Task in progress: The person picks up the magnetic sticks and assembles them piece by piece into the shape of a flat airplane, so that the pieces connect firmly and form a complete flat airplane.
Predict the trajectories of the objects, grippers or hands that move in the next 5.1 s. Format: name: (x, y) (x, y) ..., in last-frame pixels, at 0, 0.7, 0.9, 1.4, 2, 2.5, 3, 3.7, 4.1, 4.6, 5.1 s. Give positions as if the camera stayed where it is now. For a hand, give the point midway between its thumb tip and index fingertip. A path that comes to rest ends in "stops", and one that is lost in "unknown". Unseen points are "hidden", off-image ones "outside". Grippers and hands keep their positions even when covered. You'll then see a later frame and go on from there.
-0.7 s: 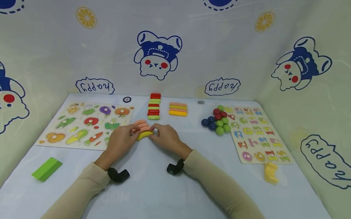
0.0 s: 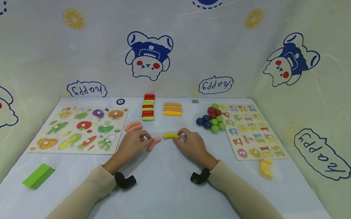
yellow curved magnetic stick: (171, 136) (168, 138) (165, 141) (164, 148) (166, 146) (171, 139) (174, 141) (171, 144) (167, 140) (160, 142) (154, 138)
pink curved magnetic stick: (154, 142) (156, 139) (157, 141) (155, 140) (155, 139) (157, 141) (158, 142) (156, 155) (158, 155) (154, 160) (150, 156)
left hand: (151, 141) (158, 140) (160, 141) (157, 140) (157, 140) (159, 142) (160, 143) (162, 146) (157, 146) (161, 143) (154, 138)
right hand: (175, 138) (170, 144) (166, 148) (164, 147) (165, 148) (173, 136) (171, 141) (168, 144) (171, 142) (168, 143) (162, 129)

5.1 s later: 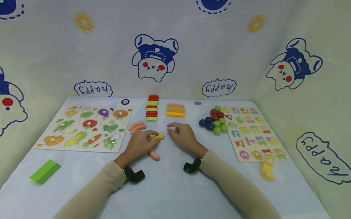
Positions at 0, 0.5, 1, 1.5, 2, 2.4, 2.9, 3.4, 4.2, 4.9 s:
short green magnetic stick: (152, 119) (151, 119) (156, 122) (172, 137) (171, 138) (168, 143) (169, 146) (173, 139) (169, 140) (168, 139)
right hand: (166, 129) (155, 119) (159, 123) (176, 139) (175, 140) (170, 147) (169, 145) (175, 141) (177, 135) (201, 122)

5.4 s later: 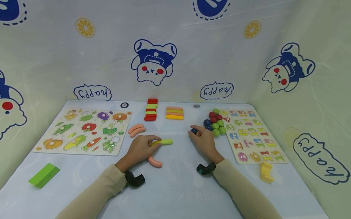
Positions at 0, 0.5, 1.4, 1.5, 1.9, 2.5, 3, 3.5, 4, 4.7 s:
pink curved magnetic stick: (154, 162) (154, 162) (154, 163) (154, 163) (151, 162) (139, 169) (140, 175) hidden hidden hidden
short green magnetic stick: (167, 142) (167, 142) (167, 142) (167, 142) (165, 142) (158, 147) (157, 150) (158, 151) (155, 149) (153, 144)
blue magnetic ball: (194, 131) (188, 133) (177, 141) (177, 141) (175, 141) (166, 147) (164, 149) (164, 151) (162, 150) (160, 144)
short red magnetic stick: (150, 119) (150, 119) (150, 119) (150, 119) (150, 119) (150, 119) (150, 119) (150, 119) (150, 120) (170, 134)
left hand: (160, 143) (160, 144) (161, 144) (160, 144) (158, 143) (163, 148) (164, 150) (164, 153) (161, 151) (159, 145)
right hand: (188, 130) (185, 132) (175, 140) (175, 140) (174, 141) (168, 149) (168, 146) (161, 126) (152, 122) (169, 136)

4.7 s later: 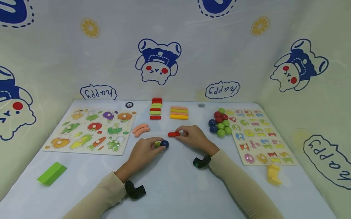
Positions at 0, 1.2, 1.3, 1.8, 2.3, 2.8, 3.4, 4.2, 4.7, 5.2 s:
blue magnetic ball: (213, 129) (213, 129) (213, 129) (213, 129) (213, 129) (213, 129) (214, 129) (189, 131) (173, 130) (172, 130)
right hand: (174, 136) (171, 138) (172, 137) (172, 138) (179, 134) (199, 132) (213, 128) (187, 131) (171, 128) (173, 128)

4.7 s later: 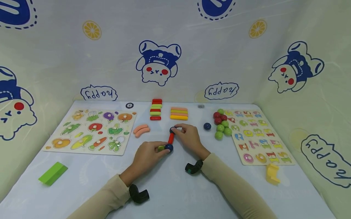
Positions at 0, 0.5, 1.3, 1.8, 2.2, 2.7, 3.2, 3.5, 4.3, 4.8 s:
pink curved magnetic stick: (143, 131) (143, 131) (143, 131) (143, 131) (143, 131) (143, 131) (143, 131) (143, 131) (149, 126) (181, 121)
right hand: (171, 129) (173, 129) (171, 131) (176, 128) (181, 126) (186, 123) (178, 120) (153, 127) (151, 127) (184, 121)

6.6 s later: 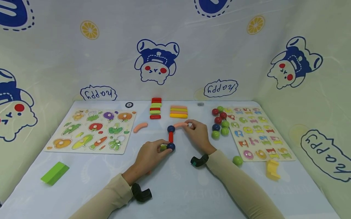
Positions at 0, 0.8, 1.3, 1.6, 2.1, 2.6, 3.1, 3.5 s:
green magnetic ball: (237, 161) (237, 161) (237, 161) (237, 161) (236, 162) (213, 149) (191, 129) (189, 128)
left hand: (170, 148) (175, 126) stops
right hand: (182, 124) (182, 125) (191, 134) (218, 152) (237, 161) (211, 149) (189, 130) (187, 128)

